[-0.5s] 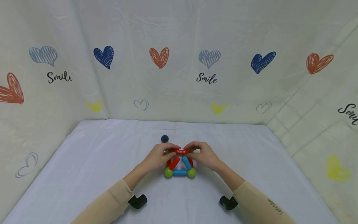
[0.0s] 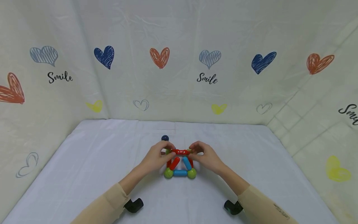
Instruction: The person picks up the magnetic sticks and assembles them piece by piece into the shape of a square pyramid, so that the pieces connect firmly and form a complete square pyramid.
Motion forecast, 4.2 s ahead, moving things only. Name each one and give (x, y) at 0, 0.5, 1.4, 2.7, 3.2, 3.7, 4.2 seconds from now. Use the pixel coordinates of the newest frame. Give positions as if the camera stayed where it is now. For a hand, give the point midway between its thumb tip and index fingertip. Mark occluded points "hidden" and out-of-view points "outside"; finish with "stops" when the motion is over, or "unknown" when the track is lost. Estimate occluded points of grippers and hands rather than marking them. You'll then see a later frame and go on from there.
left hand: (180, 153) (182, 163) (174, 150) (173, 140) stops
right hand: (193, 153) (191, 162) (198, 156) (195, 156) stops

